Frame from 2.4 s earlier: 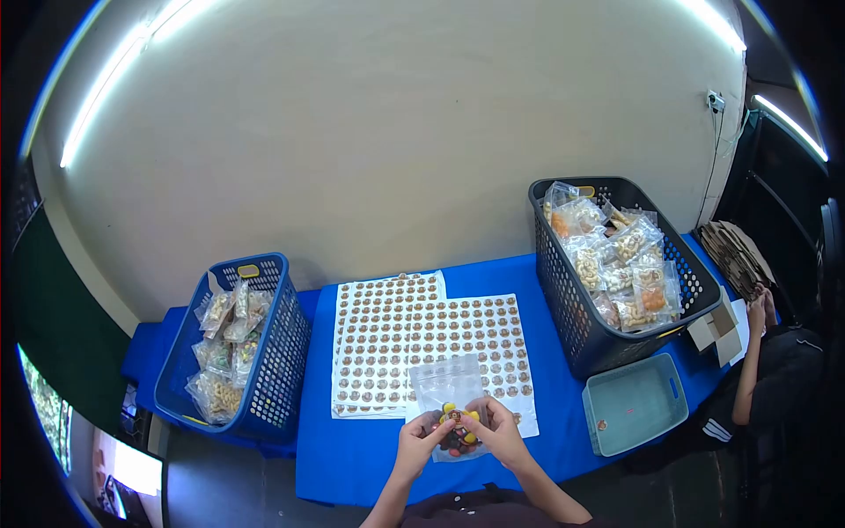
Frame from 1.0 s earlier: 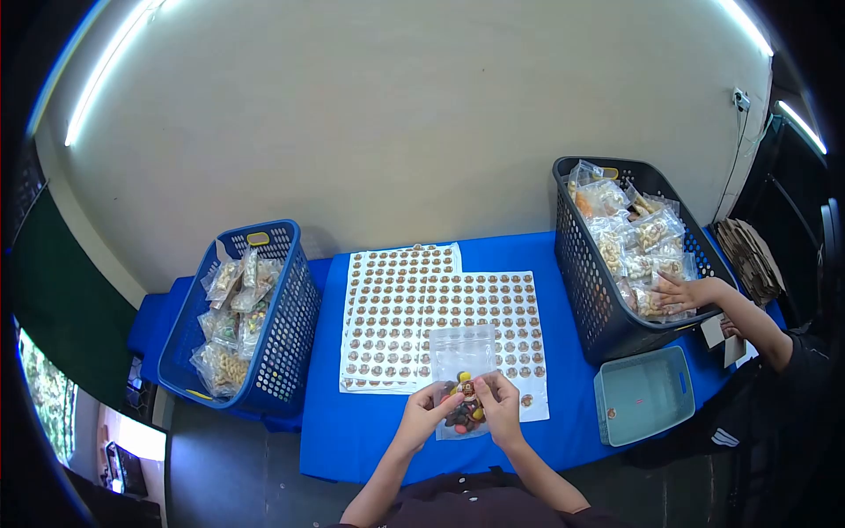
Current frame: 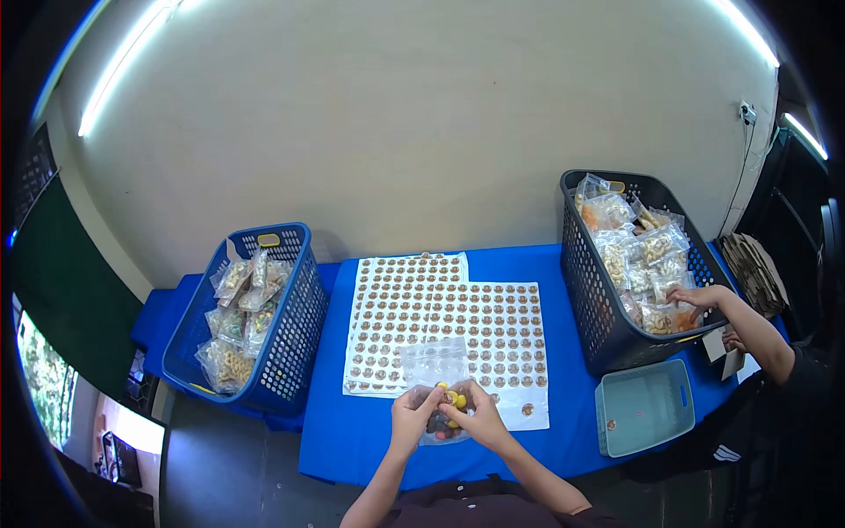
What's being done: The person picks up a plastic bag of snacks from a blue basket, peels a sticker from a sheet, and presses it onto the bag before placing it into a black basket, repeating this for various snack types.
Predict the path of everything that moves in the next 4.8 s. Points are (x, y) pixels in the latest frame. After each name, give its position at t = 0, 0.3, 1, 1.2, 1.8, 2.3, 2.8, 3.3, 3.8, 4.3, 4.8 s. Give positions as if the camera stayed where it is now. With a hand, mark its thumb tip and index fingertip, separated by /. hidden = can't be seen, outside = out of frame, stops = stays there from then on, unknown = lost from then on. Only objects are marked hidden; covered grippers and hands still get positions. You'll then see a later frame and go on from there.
clear bag of dark, yellow and red candies: (438, 392) (446, 400) (462, 399) (460, 403) (443, 418) (425, 399) (465, 387) (445, 396) (383, 381) (413, 409) (419, 388)
left hand: (439, 391)/(443, 394) (441, 394)/(443, 395) (455, 403)/(458, 400) (434, 387)/(443, 383) (440, 403)/(440, 401) (402, 370)/(402, 373) (477, 410)/(468, 384) (437, 382)/(438, 386) (335, 348)/(348, 358) (390, 360)/(390, 372) (378, 377)/(418, 368)
right hand: (444, 406)/(449, 393) (453, 410)/(455, 405) (466, 411)/(471, 402) (462, 417)/(470, 405) (447, 413)/(458, 410) (444, 416)/(453, 415) (465, 400)/(471, 395) (452, 406)/(462, 408) (488, 399)/(488, 412) (468, 413)/(458, 408) (463, 409)/(459, 413)

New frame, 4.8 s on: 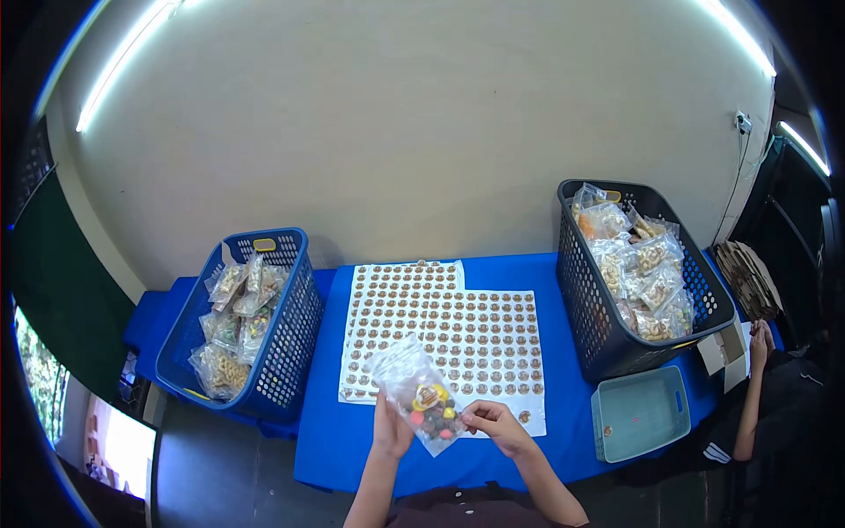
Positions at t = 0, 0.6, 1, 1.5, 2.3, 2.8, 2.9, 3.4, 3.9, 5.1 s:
clear bag of white oblong snacks: hidden hidden hidden hidden hidden hidden (245, 354) (254, 372) (376, 419) (456, 397)
round brown sticker: hidden hidden hidden hidden hidden hidden hidden hidden (537, 388) (503, 382)
left hand: (380, 385)/(419, 376) (422, 400)/(434, 401) (432, 412)/(440, 408) (318, 438)/(324, 432) (248, 374)/(246, 374) (260, 385)/(259, 381) (245, 351)/(242, 347) (233, 365)/(237, 355) (347, 416)/(351, 415) (451, 408)/(455, 395)
right hand: (465, 417)/(461, 420) (457, 420)/(451, 429) (469, 432)/(462, 436) (586, 356)/(579, 352) (423, 394)/(420, 411) (416, 412)/(411, 416) (415, 413)/(411, 416) (450, 427)/(452, 427) (535, 395)/(538, 387) (508, 385)/(505, 378)

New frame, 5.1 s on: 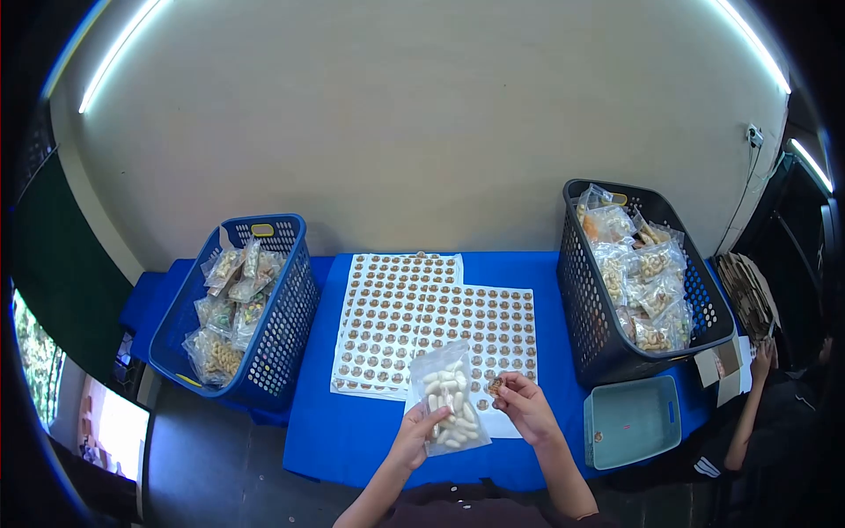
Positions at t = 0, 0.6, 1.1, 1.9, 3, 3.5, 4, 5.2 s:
clear bag of white oblong snacks: (448, 397) (465, 391) (469, 389) (475, 389) (473, 391) (471, 393) (469, 396) (462, 399)
round brown sticker: (496, 385) (471, 399) (474, 398) hidden (474, 398) (474, 401) (471, 403) (462, 407)
left hand: (442, 409)/(447, 395) (454, 401)/(463, 390) (470, 406)/(470, 389) (472, 404)/(476, 391) (466, 398)/(473, 391) (467, 405)/(472, 390) (463, 402)/(468, 394) (457, 402)/(459, 391)
right hand: (501, 390)/(498, 382) (480, 405)/(489, 389) (483, 402)/(496, 389) (476, 394)/(490, 377) (480, 403)/(486, 387) (474, 410)/(480, 382) (474, 412)/(477, 386) (468, 411)/(474, 391)

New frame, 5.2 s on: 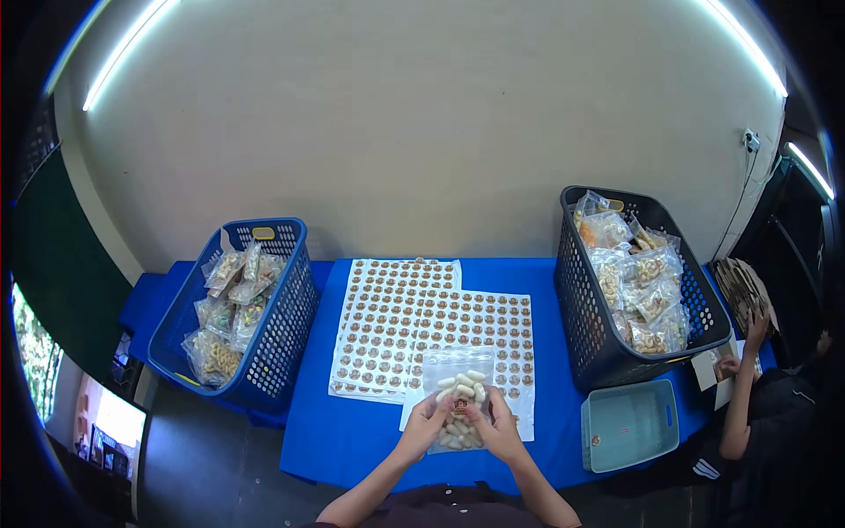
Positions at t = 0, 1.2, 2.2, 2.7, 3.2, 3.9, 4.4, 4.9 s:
clear bag of white oblong snacks: (459, 399) (466, 403) (456, 409) (459, 425) (411, 406) (461, 383) (444, 413) (345, 376)
round brown sticker: (459, 407) (468, 411) (456, 424) hidden hidden hidden hidden hidden
left hand: (454, 402)/(457, 391) (464, 416)/(466, 399) (435, 391)/(440, 383) (453, 414)/(454, 412) (392, 383)/(397, 382) (457, 417)/(454, 398) (438, 392)/(437, 392) (313, 339)/(328, 350)
right hand: (465, 410)/(471, 391) (471, 412)/(474, 393) (464, 424)/(467, 401) (462, 424)/(467, 411) (430, 427)/(436, 427) (465, 406)/(466, 408) (449, 404)/(457, 399) (458, 425)/(464, 427)

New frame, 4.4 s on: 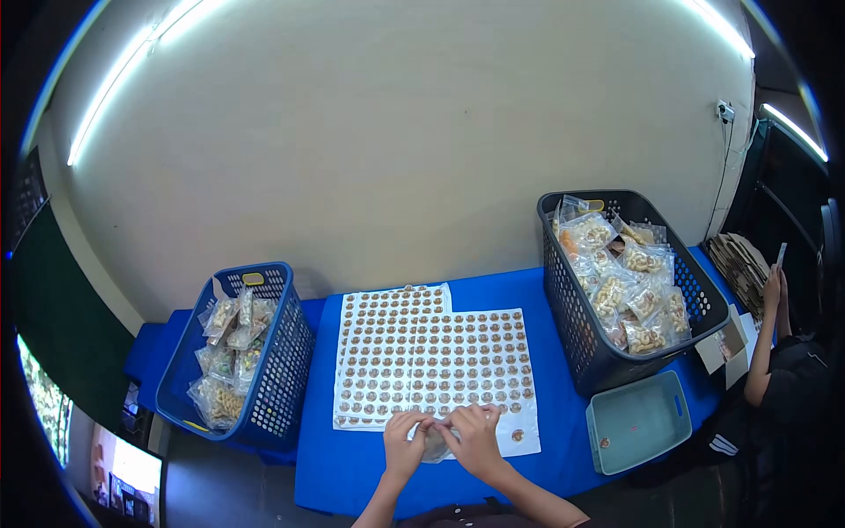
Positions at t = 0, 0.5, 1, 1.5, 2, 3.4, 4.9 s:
clear bag of white oblong snacks: (436, 440) (337, 413) (405, 449) (420, 449) (417, 454) hidden hidden
round brown sticker: hidden hidden (411, 448) (429, 459) (416, 462) hidden hidden
left hand: (428, 420)/(427, 420) (303, 381)/(318, 391) (403, 397)/(398, 403) (348, 417)/(402, 409) (372, 434)/(380, 423) (201, 418)/(209, 414) (200, 331)/(197, 322)
right hand: (439, 430)/(447, 425) (453, 449)/(460, 450) (453, 471)/(438, 477) (456, 476)/(451, 471) (459, 480)/(450, 481) (536, 362)/(533, 352) (360, 445)/(358, 446)

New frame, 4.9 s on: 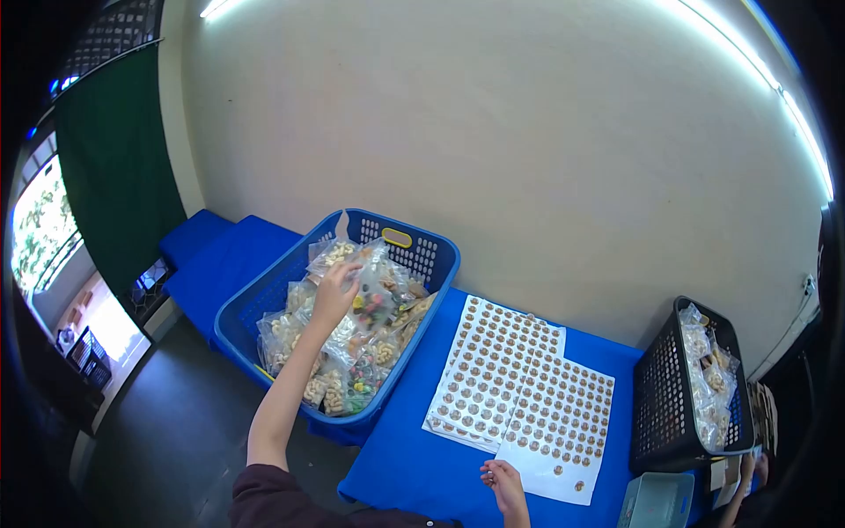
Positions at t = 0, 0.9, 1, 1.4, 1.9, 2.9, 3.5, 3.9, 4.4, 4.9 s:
clear bag of multicolored round candies: (374, 290) (441, 458) (453, 463) (482, 469) (528, 471) (542, 459) (551, 457) (544, 452) (546, 455) (576, 461)
round brown sticker: hidden hidden hidden hidden hidden hidden hidden hidden (591, 471) (622, 468)
left hand: (360, 282)/(359, 269) (415, 484)/(412, 465) (449, 482)/(450, 472) (490, 491)/(489, 482) (533, 488)/(531, 481) (551, 467)/(545, 460) (559, 467)/(551, 457) (553, 462)/(546, 451) (555, 465)/(548, 455) (582, 472)/(574, 462)
right hand: (493, 465)/(487, 464) (475, 477)/(467, 464) (488, 480)/(477, 470) (510, 494)/(501, 498) (545, 502)/(533, 508) (578, 472)/(590, 462) (585, 472)/(588, 463) (584, 476)/(583, 469) (586, 477)/(592, 468) (623, 467)/(623, 463)

